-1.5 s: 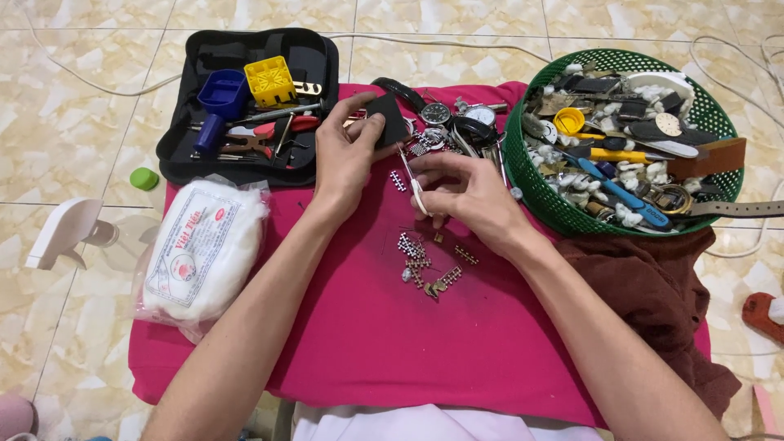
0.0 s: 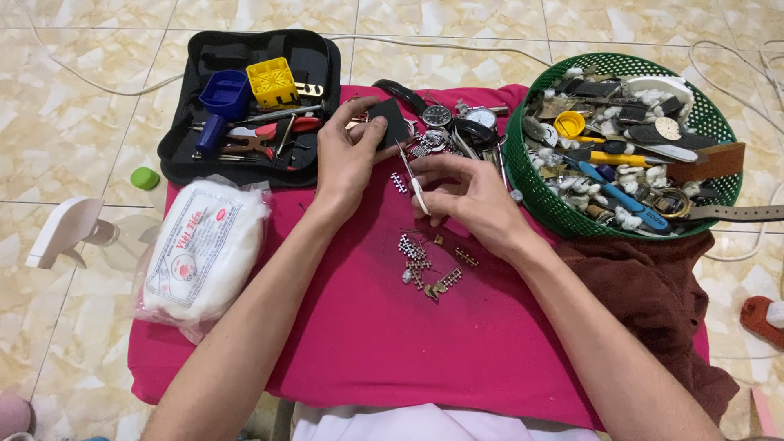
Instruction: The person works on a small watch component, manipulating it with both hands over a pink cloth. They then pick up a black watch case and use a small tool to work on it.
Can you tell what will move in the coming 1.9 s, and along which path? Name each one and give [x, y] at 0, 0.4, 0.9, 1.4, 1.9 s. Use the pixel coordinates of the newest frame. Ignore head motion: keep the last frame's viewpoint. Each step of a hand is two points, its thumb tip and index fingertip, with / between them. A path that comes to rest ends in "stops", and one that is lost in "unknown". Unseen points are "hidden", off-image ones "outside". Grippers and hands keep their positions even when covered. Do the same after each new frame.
left hand: [380, 120]/[375, 99] [364, 114]/[377, 95] [376, 118]/[378, 97] stops

